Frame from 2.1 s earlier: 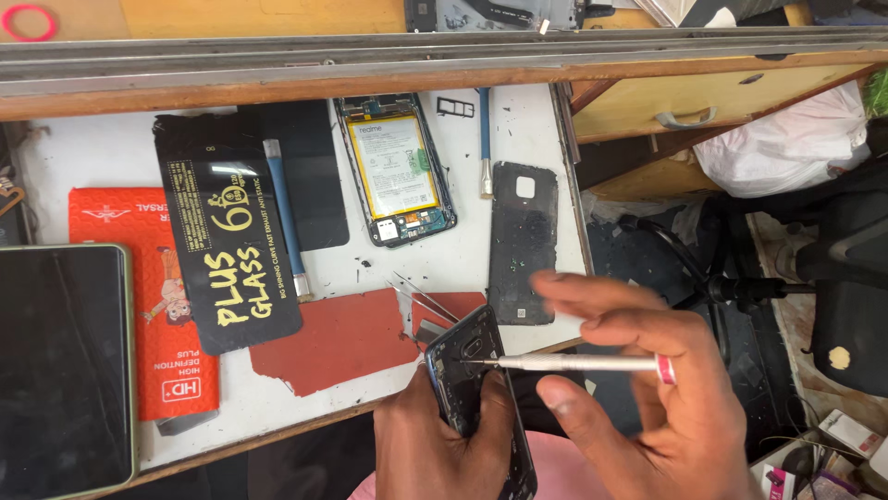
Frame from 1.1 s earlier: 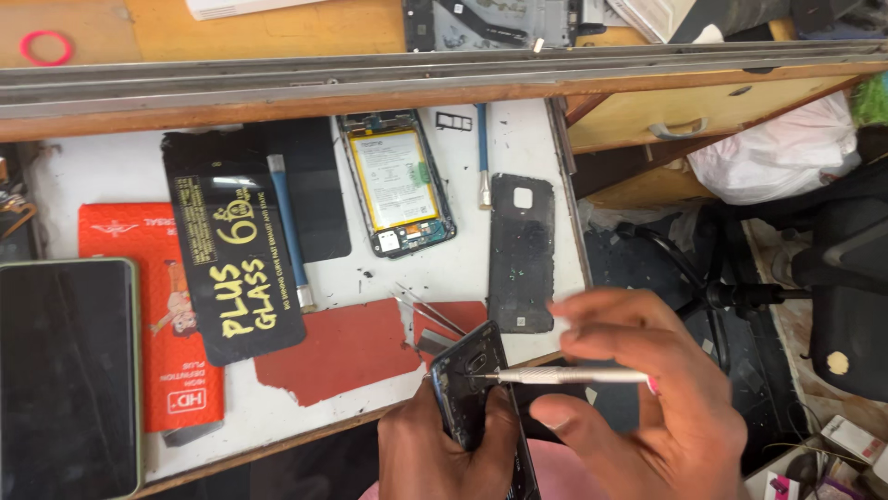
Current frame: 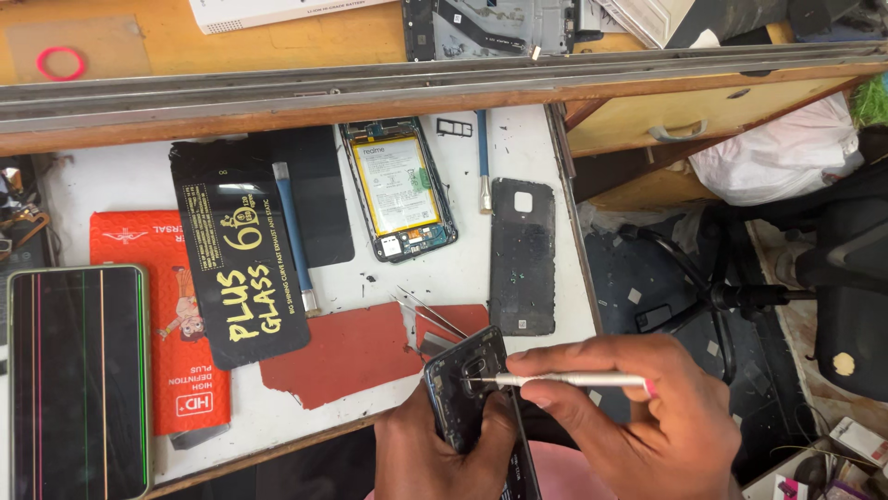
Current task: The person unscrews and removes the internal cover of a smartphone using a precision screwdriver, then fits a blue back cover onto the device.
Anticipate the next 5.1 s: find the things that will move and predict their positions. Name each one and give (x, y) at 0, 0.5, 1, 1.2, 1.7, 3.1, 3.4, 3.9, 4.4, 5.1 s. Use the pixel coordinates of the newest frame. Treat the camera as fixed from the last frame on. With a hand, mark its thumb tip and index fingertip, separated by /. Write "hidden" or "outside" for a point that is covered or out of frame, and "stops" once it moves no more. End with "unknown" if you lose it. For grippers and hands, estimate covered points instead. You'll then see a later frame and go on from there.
black smartphone with exposed back: (483, 421) (469, 420) (463, 420) (463, 419) (459, 412) (468, 409) (470, 409) (477, 411) stops
silver precision screwdriver with pink cap: (569, 381) (607, 359) (632, 325) (631, 324) (635, 301) (616, 298) (659, 313) (626, 346) (624, 329) (623, 323)
left hand: (496, 399)/(492, 349) (483, 397)/(486, 377) (473, 395)/(472, 377) (470, 392)/(471, 373) (464, 384)/(468, 363) (473, 384)/(477, 378) (481, 385)/(481, 368) (493, 392)/(486, 372) (501, 398)/(493, 377) (503, 397)/(500, 389)
right hand: (535, 382)/(576, 350) (590, 357)/(635, 337) (623, 322)/(658, 298) (624, 318)/(656, 294) (623, 299)/(652, 281) (604, 296)/(631, 272) (653, 312)/(682, 280) (629, 339)/(646, 301) (628, 322)/(647, 289) (625, 316)/(646, 287)

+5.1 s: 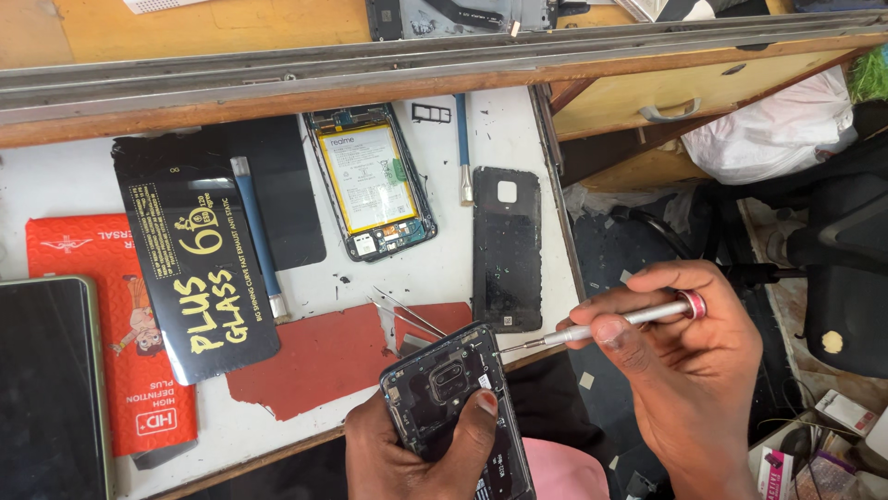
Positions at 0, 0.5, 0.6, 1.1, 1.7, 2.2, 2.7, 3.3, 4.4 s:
black smartphone with exposed back: (459, 424) (451, 420) (444, 419) (439, 428) (439, 431) (441, 428) (447, 426) (454, 435) (443, 428)
silver precision screwdriver with pink cap: (608, 325) (609, 330) (608, 336) (612, 365) (609, 366) (603, 388) (556, 390) (563, 367) (552, 382)
left hand: (483, 402)/(480, 393) (491, 383)/(482, 382) (490, 378)/(475, 370) (480, 376)/(467, 372) (479, 386)/(468, 374) (481, 376)/(468, 367) (471, 379)/(458, 357) (475, 379)/(460, 360) (463, 377)/(448, 357)
right hand: (610, 317)/(632, 285) (606, 322)/(634, 286) (602, 329)/(639, 294) (604, 354)/(651, 325) (599, 352)/(646, 323) (580, 385)/(630, 356) (534, 397)/(564, 367) (527, 386)/(577, 345) (521, 378)/(568, 373)

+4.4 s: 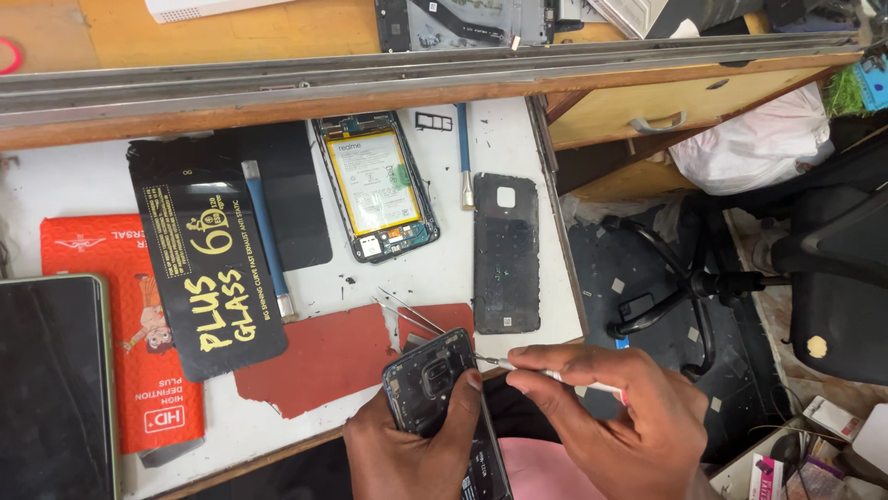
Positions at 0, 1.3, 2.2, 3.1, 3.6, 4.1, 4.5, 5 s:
black smartphone with exposed back: (450, 424) (446, 413) (465, 422) stops
silver precision screwdriver with pink cap: (555, 375) (562, 257) (508, 342) (507, 344) (515, 348) (536, 341) (536, 344) (541, 357)
left hand: (468, 374)/(453, 355) (469, 363)/(460, 349) (476, 380)/(481, 353) (472, 395)/(480, 378) (428, 417)/(423, 388) (427, 421)/(423, 397) (430, 407)/(422, 375) (439, 419)/(431, 386)
right hand: (525, 372)/(570, 366) (558, 258)/(576, 249) (523, 338)/(531, 319) (518, 342)/(527, 318) (523, 345)/(533, 320) (555, 332)/(559, 303) (561, 341)/(566, 311) (556, 362)/(572, 324)

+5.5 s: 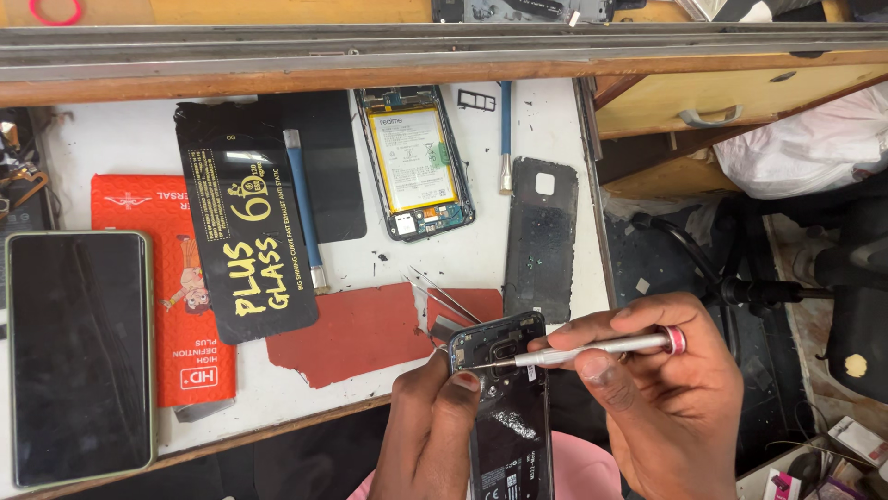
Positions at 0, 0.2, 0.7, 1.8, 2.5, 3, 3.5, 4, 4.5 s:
black smartphone with exposed back: (504, 412) (504, 412) (503, 414) (502, 419) (499, 421) (498, 403) (482, 394) stops
silver precision screwdriver with pink cap: (580, 353) (578, 353) (593, 392) (575, 376) (581, 390) (671, 332) (644, 283) (640, 274) (635, 269)
left hand: (477, 397)/(476, 374) (478, 396)/(477, 376) (504, 375)/(513, 359) (510, 387)/(500, 357) (505, 393)/(503, 355) (498, 388)/(502, 356) (487, 369)/(481, 336) stops
right hand: (596, 358)/(618, 326) (592, 355)/(614, 323) (574, 390)/(626, 374) (524, 385)/(565, 339) (560, 404)/(606, 371) (639, 314)/(681, 310) (627, 281)/(661, 263) (628, 276)/(657, 258) (626, 270)/(649, 254)

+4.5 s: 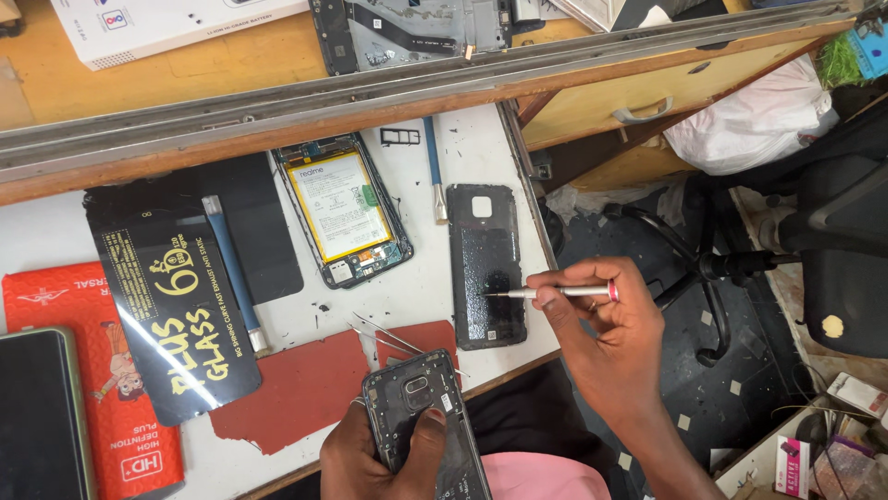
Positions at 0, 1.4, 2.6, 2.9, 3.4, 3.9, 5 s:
black smartphone with exposed back: (427, 442) (441, 450) (446, 445) (444, 444) stops
silver precision screwdriver with pink cap: (555, 292) (533, 353) (510, 366) (510, 367) (519, 383) (508, 415) (499, 418)
left hand: (430, 413)/(422, 387) (443, 429)/(440, 393) (447, 436)/(442, 390) (444, 439)/(440, 387) (439, 427)/(432, 390) (437, 429)/(424, 372) (437, 437)/(429, 376)
right hand: (546, 295)/(566, 275) (548, 341)/(550, 313) (522, 355)/(523, 327) (520, 357)/(521, 329) (521, 395)/(535, 360) (467, 428)/(490, 371) (465, 439)/(505, 391)

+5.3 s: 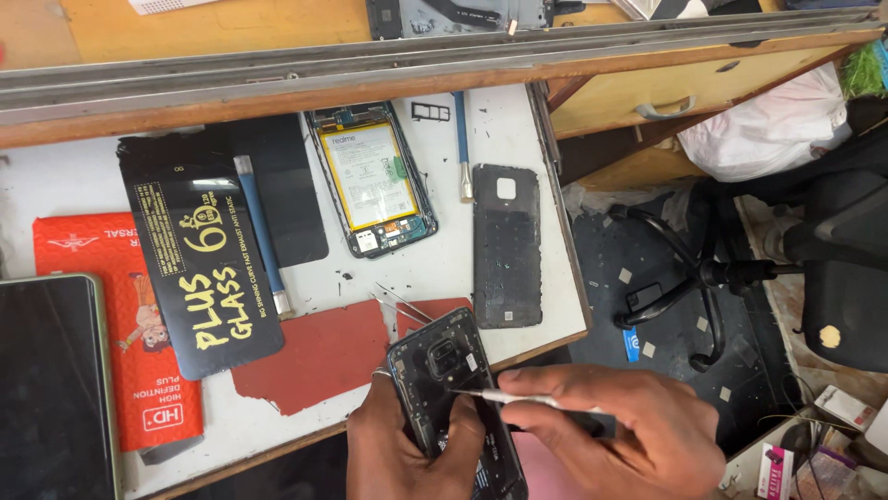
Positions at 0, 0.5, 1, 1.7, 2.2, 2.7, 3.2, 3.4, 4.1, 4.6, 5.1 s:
black smartphone with exposed back: (458, 411) (417, 394) (459, 412) (459, 457) (427, 427) (428, 411) (432, 409) (431, 409) (453, 410) (472, 416) (471, 419)
silver precision screwdriver with pink cap: (534, 401) (560, 397) (570, 321) (516, 362) (621, 290) (609, 275) (580, 271) (580, 265) (601, 264) (562, 317) (563, 318)
left hand: (456, 409)/(452, 355) (398, 372)/(367, 327) (356, 386)/(391, 357) (448, 417)/(503, 402) (380, 386)/(459, 353) (370, 370)/(458, 348) (378, 369)/(460, 348) (381, 368)/(461, 347) (419, 352)/(455, 347) (453, 360)/(481, 355) (451, 355)/(474, 345)
right hand: (517, 406)/(567, 385) (549, 431)/(512, 401) (529, 348)/(528, 320) (496, 373)/(488, 372) (628, 280)/(634, 270) (596, 277)/(625, 266) (565, 274)/(588, 264) (566, 271)/(588, 261) (600, 261)/(619, 252) (572, 314)/(579, 297) (568, 317)/(580, 295)

